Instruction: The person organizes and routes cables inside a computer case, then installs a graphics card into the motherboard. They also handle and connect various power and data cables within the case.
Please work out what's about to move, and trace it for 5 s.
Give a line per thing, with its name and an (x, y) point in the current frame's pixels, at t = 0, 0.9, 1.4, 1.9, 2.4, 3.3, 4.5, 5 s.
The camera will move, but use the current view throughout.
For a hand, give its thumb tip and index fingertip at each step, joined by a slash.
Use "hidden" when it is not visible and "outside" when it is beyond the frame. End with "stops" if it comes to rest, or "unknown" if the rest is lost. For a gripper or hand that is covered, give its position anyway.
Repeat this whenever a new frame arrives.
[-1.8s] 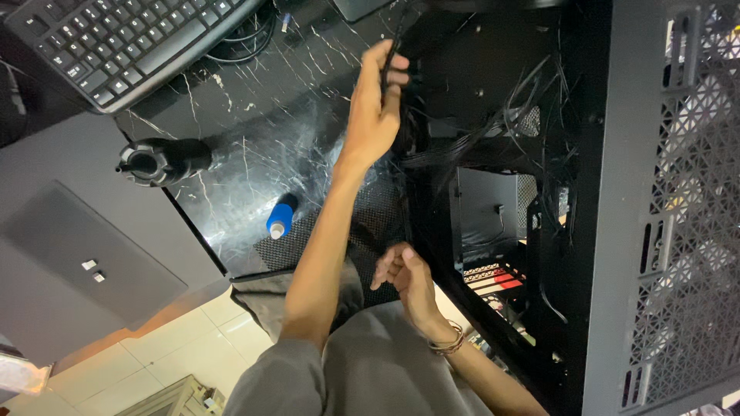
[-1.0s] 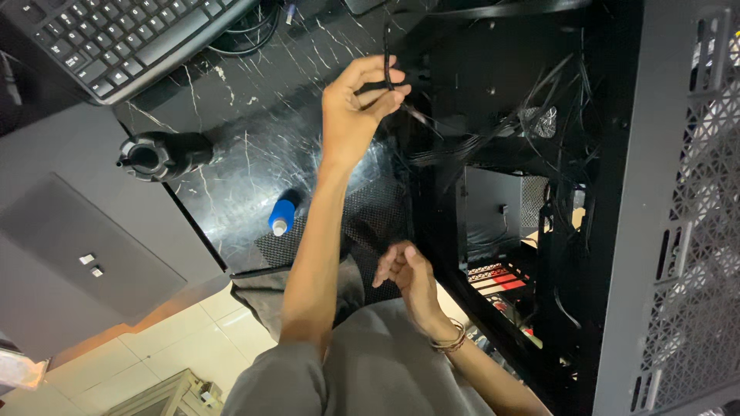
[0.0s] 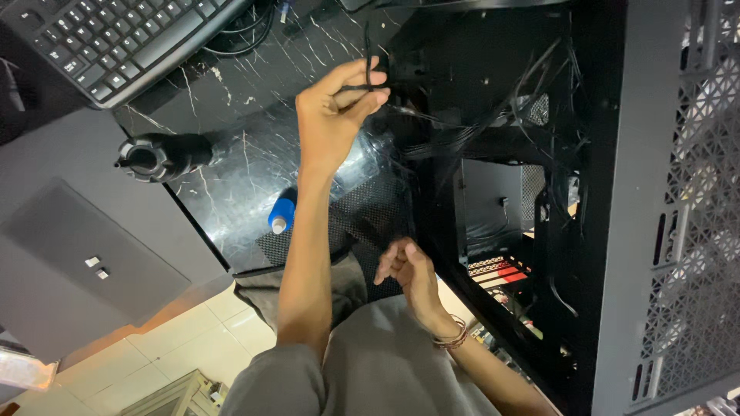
flat black SATA cable: (369, 55) (385, 57) (409, 76) (436, 100) (478, 67) hidden hidden hidden
left hand: (384, 96)/(375, 63) (373, 100)/(360, 68) (422, 118)/(416, 89) (430, 110)/(440, 107) (452, 86)/(468, 58) (497, 43)/outside (511, 11)/(514, 12) outside/(495, 7)
right hand: (410, 244)/(389, 259) (403, 143)/(424, 124) (409, 138)/(433, 114) (398, 157)/(422, 132) (406, 219)/(430, 175) (448, 314)/(481, 237) (436, 317)/(463, 238) (433, 312)/(465, 240)

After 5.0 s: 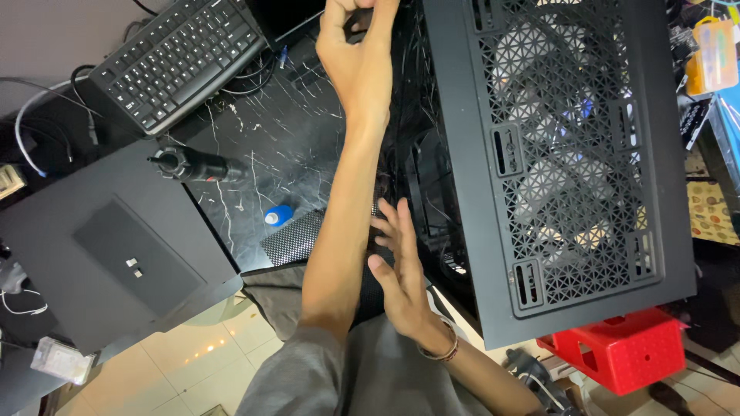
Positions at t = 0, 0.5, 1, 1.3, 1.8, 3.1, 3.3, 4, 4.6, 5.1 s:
left hand: outside/(376, 15) outside (338, 37)/(334, 30) (439, 289)/(428, 267) outside (564, 106)/(549, 107) (541, 110)/(530, 111) (461, 128)/(445, 132) (475, 98)/(454, 103) (521, 106)/(495, 116)
right hand: (376, 258)/(406, 201) (372, 260)/(401, 206) (375, 277)/(394, 218) outside/(442, 387) outside (639, 148)/(629, 149) (612, 157)/(600, 151) (496, 83)/(485, 67) (472, 71)/(454, 42) (484, 69)/(469, 14)

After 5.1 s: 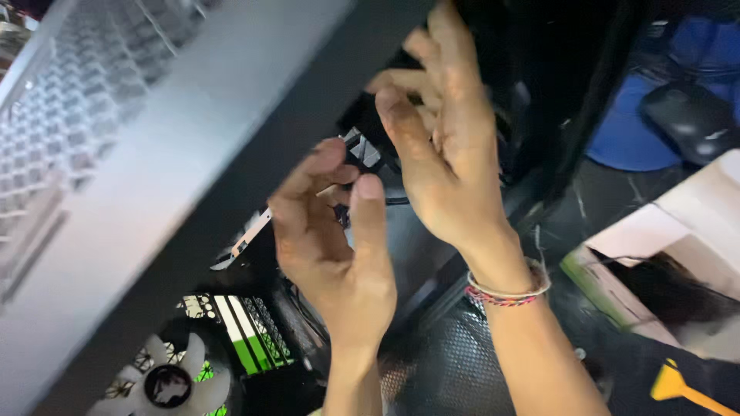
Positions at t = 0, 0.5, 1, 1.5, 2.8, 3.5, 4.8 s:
black computer case: (266, 185) (266, 185) (343, 117) (232, 90) (294, 240) (310, 264) (348, 248)
right hand: (390, 98)/(440, 8) (438, 216)/(426, 184) (565, 221)/(572, 184) (278, 125)/(340, 101) (427, 287)/(600, 315) (420, 304)/(609, 327) (408, 273)/(525, 274)

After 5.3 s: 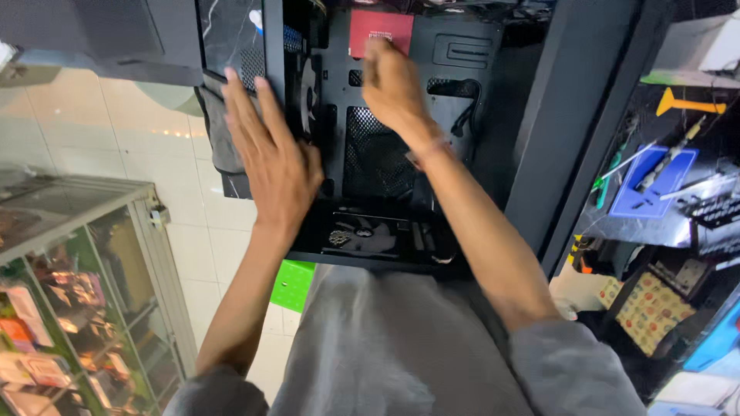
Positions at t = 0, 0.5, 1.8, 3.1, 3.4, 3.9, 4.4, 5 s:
flat black SATA cable: hidden (331, 41) hidden (360, 56) (367, 47) (362, 52) (354, 45) (349, 40)
left hand: (298, 148)/(259, 83) (359, 156)/(356, 142) (362, 150)/(356, 135) (352, 75)/(356, 60) (349, 70)/(349, 45) (345, 51)/(348, 50) (339, 45)/(351, 63) (341, 60)/(355, 55)
right hand: (372, 69)/(364, 64) (314, 37)/(316, 35) (330, 24)/(337, 34) (360, 68)/(359, 52) (370, 55)/(367, 42) (365, 63)/(370, 42) (358, 57)/(359, 42) (351, 51)/(348, 38)

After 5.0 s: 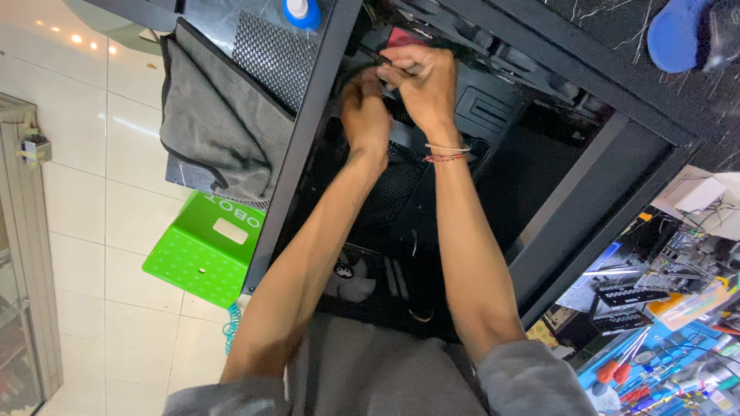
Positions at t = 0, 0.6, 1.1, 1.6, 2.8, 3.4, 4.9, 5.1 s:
left hand: (364, 76)/(378, 73) (366, 84)/(373, 55) (376, 64)/(366, 43) (379, 170)/(381, 160) (382, 69)/(385, 55) (403, 102)/(394, 119) (385, 138)/(356, 85) (379, 135)/(359, 77)
right hand: (378, 70)/(380, 55) (386, 64)/(378, 52) (395, 59)/(387, 49) (389, 57)/(390, 46) (408, 52)/(405, 43) (398, 55)/(417, 82) (390, 79)/(390, 69) (379, 65)/(376, 51)

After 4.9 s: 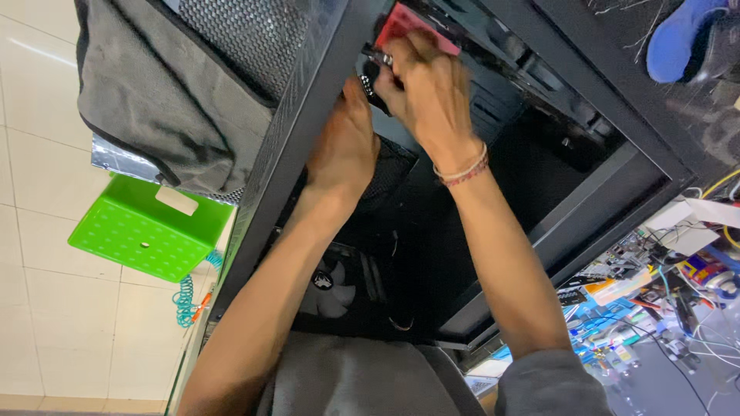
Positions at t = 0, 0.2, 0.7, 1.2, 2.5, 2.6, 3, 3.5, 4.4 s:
flat black SATA cable: (377, 57) (372, 45) hidden hidden hidden hidden (359, 23) (367, 26) (372, 26)
left hand: (375, 132)/(348, 70) (368, 128)/(352, 60) (351, 93)/(357, 47) (376, 110)/(373, 70) (365, 56)/(370, 24) (366, 56)/(373, 24) (378, 90)/(364, 16) (385, 93)/(379, 22) (392, 91)/(385, 22)
right hand: (390, 69)/(393, 58) (380, 51)/(377, 33) (374, 47)/(397, 70) (396, 63)/(410, 64) (420, 76)/(459, 57) (421, 75)/(458, 57) (420, 76)/(458, 58) (418, 79)/(455, 59) (421, 83)/(452, 66)

